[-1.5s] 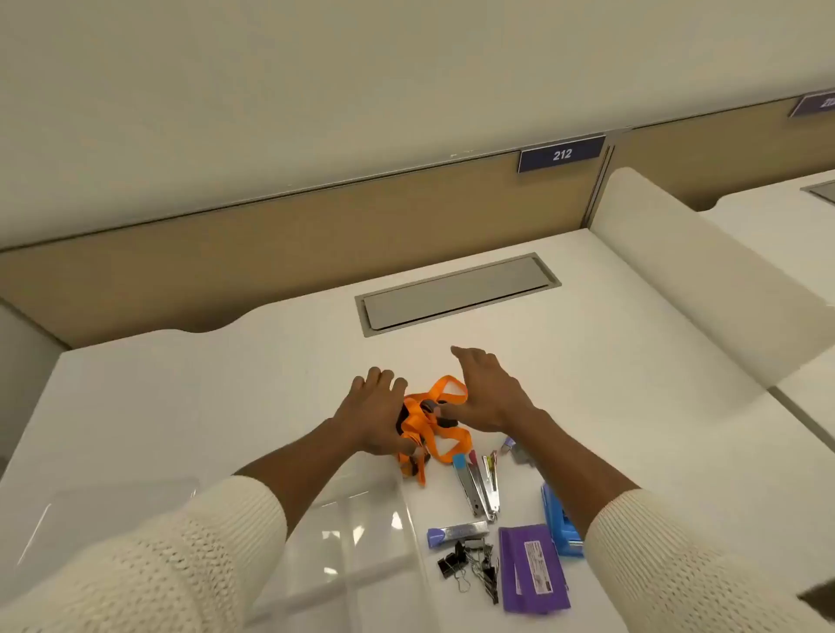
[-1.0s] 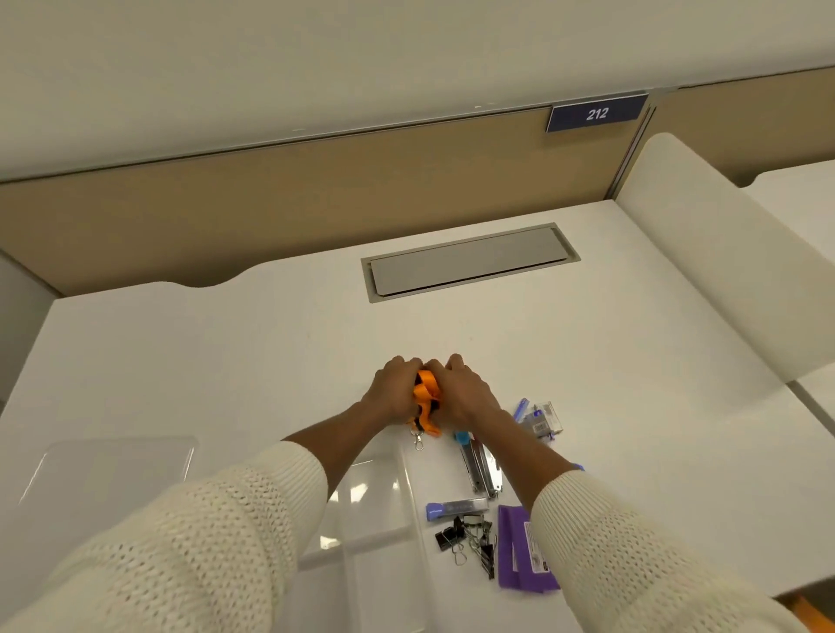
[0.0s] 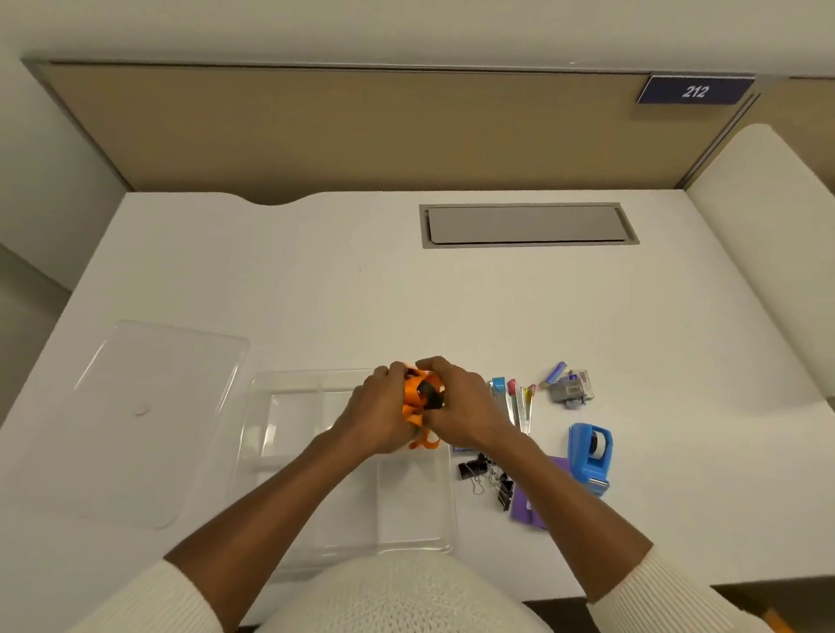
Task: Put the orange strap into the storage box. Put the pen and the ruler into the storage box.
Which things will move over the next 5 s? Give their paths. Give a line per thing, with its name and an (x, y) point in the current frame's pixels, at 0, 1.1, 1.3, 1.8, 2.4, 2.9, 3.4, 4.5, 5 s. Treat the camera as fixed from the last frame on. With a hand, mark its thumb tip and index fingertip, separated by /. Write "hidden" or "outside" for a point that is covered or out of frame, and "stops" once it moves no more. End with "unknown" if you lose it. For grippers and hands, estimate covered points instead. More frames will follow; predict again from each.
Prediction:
orange lanyard strap: (421, 401) (420, 413) (416, 411) (413, 401) (416, 417) stops
blue-tipped metal stapler: (500, 395) (500, 395) (500, 395) (500, 395) (503, 397) (502, 403) (505, 356) (435, 357) (350, 411)
pink- and yellow-tipped metal staplers: (521, 405) (521, 405) (521, 405) (521, 405) (519, 406) (523, 408) (533, 393) (533, 384) (364, 404)
purple-tipped metal stapler: (493, 444) (493, 444) (493, 444) (493, 444) (493, 444) (493, 444) (493, 444) (451, 382) hidden
left hand: (424, 425)/(410, 373) (410, 424)/(405, 400) (401, 427)/(404, 417) (401, 423)/(399, 427) (503, 409)/(486, 390) (515, 403)/(483, 381) (505, 366)/(492, 356) (432, 375)/(423, 374) (350, 417)/(333, 412)
right hand: (423, 414)/(418, 367) (444, 417)/(458, 393) (435, 439)/(430, 419) (428, 435)/(414, 426) (506, 405)/(541, 394) (512, 414)/(531, 386) (529, 406)/(535, 387) (517, 380)/(536, 355) (357, 412)/(367, 384)

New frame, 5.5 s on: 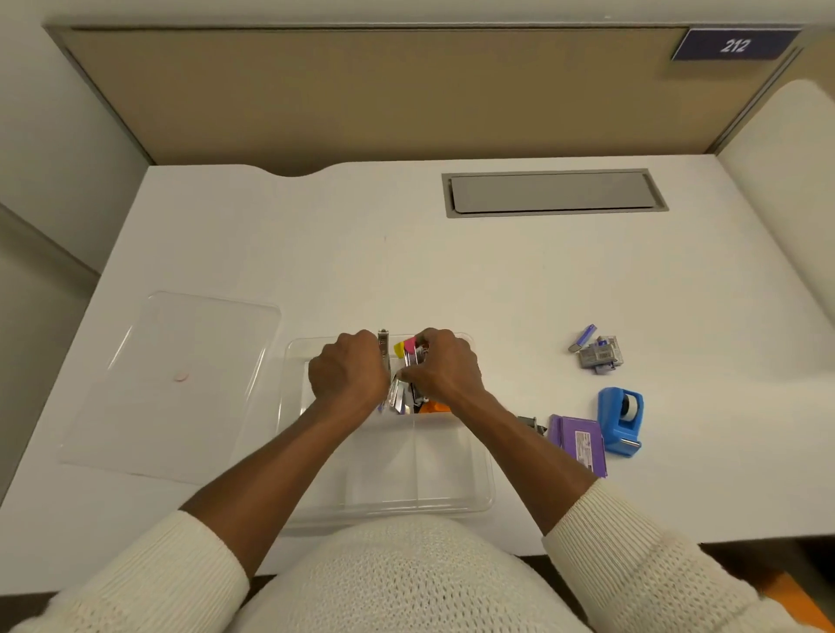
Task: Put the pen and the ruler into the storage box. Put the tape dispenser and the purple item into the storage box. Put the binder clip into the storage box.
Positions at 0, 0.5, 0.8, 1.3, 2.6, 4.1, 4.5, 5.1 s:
blue-tipped metal stapler: (386, 371) (379, 396) (374, 399) hidden (374, 383) stops
pink- and yellow-tipped metal staplers: (406, 371) (386, 363) (399, 351) hidden (391, 373) stops
blue tape dispenser: (621, 419) (621, 419) (621, 419) (621, 419) (633, 419) (450, 471) stops
purple labeled pads: (579, 445) (579, 445) (579, 445) (579, 445) (607, 461) (401, 473) (390, 455) (390, 455)
black binder clips: (532, 426) (532, 426) (532, 426) (532, 426) (532, 426) (532, 426) (532, 440) (561, 426)
left hand: (368, 378)/(366, 366) (375, 359)/(370, 358) (360, 369)/(364, 376) (458, 372)/(445, 372) (581, 488)/(608, 415) (412, 504)/(411, 438) (517, 445)/(517, 407) (524, 425)/(535, 410)
right hand: (400, 374)/(407, 350) (385, 369)/(399, 350) (386, 378)/(387, 362) (519, 386)/(521, 383) (623, 407)/(646, 389) (492, 424)/(506, 407) (515, 459)/(541, 402) (551, 431)/(553, 422)

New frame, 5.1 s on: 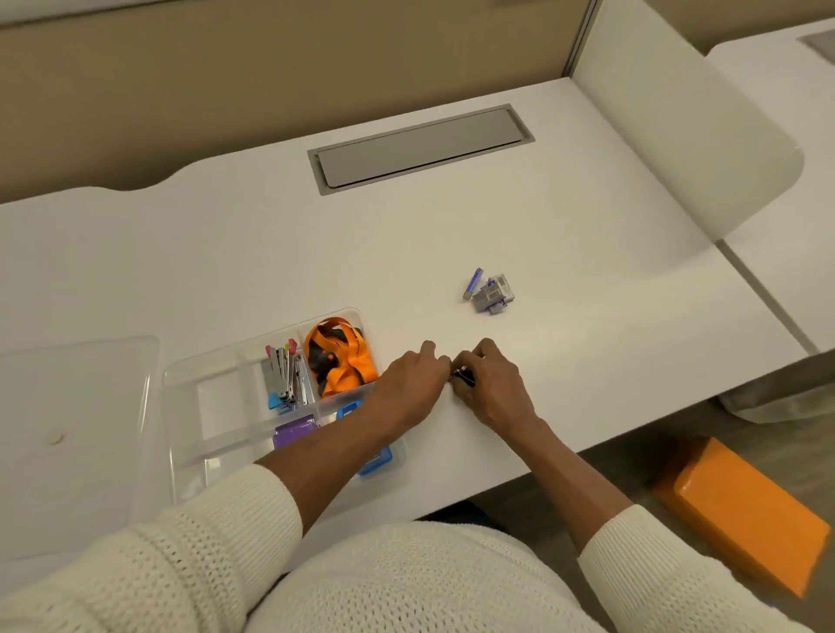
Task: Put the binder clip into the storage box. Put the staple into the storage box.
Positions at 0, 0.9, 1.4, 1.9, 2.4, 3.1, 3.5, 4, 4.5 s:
black binder clips: (462, 373) (438, 355) (256, 442) (230, 480) hidden hidden hidden hidden (238, 486)
left hand: (430, 382)/(438, 365) (413, 359)/(421, 342) (230, 460)/(228, 438) (211, 503)/(206, 487) (263, 456)/(241, 441) (465, 320)/(452, 303) (493, 304)/(477, 277) (488, 295)/(484, 289) (473, 309)/(462, 297)
right hand: (456, 380)/(458, 372) (442, 355)/(440, 345) (252, 441)/(250, 434) (208, 483)/(210, 452) (264, 418)/(271, 411) (490, 312)/(502, 290) (491, 315)/(505, 268) (489, 310)/(496, 284) (488, 309)/(491, 291)

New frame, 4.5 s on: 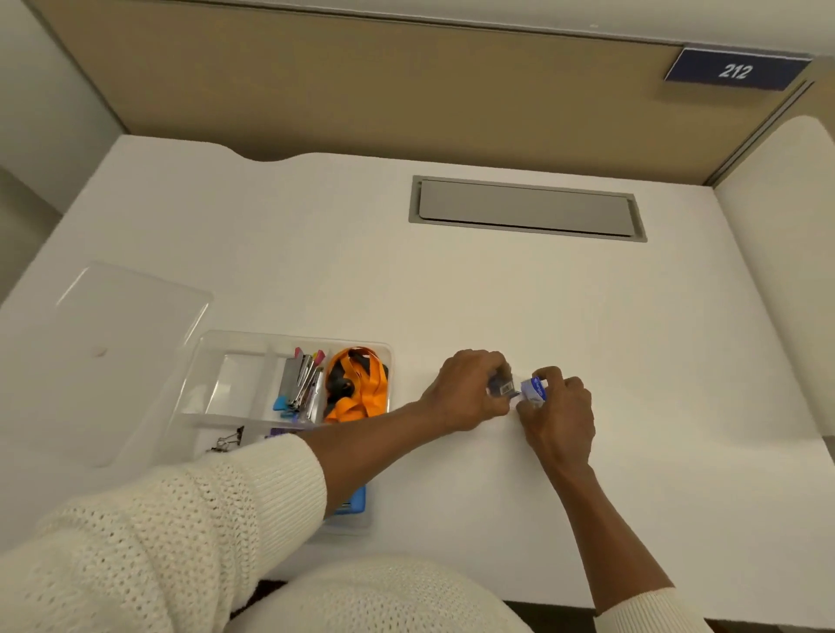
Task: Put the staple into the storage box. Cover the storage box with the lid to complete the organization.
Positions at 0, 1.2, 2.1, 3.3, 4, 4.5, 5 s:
silver and blue staple strips: (518, 389) (251, 363) hidden (246, 373) stops
clear plastic lid: (99, 352) (99, 352) (99, 352) (103, 329) (257, 302) (280, 268) (294, 366)
left hand: (507, 399)/(500, 381) (219, 377)/(203, 362) (82, 339)/(64, 341) (7, 317)/outside (106, 306)/(119, 303) (40, 201)/(191, 263) (182, 310)/(223, 307)
right hand: (524, 401)/(535, 383) (218, 366)/(247, 342) (126, 362)/(141, 353) (56, 344)/(125, 296) (295, 313)/(284, 299) (335, 315)/(317, 296) (281, 456)/(293, 418)

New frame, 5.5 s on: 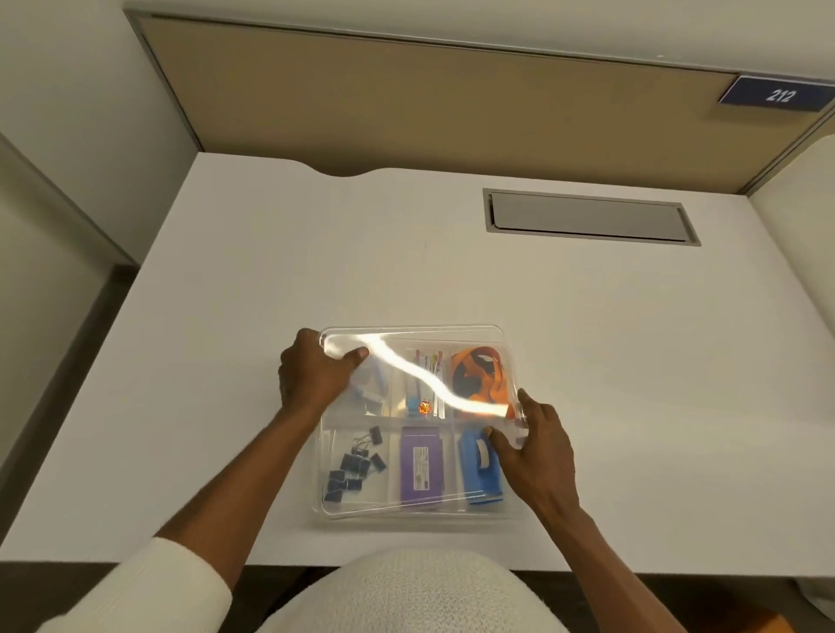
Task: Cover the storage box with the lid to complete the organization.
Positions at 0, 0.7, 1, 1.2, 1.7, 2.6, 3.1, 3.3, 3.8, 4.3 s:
left hand: (367, 351)/(327, 347) (377, 355)/(327, 321) (395, 401)/(349, 335) (400, 409)/(354, 342) (398, 402)/(356, 343) (399, 404)/(357, 341) (397, 404)/(355, 344) (398, 402)/(352, 342) (396, 461)/(350, 389) (397, 458)/(354, 390)
right hand: (484, 430)/(511, 397) (483, 436)/(523, 412) (454, 401)/(495, 352) (455, 404)/(499, 354) (455, 409)/(494, 357) (410, 402)/(437, 336) (447, 434)/(479, 373) (455, 445)/(488, 387) stops

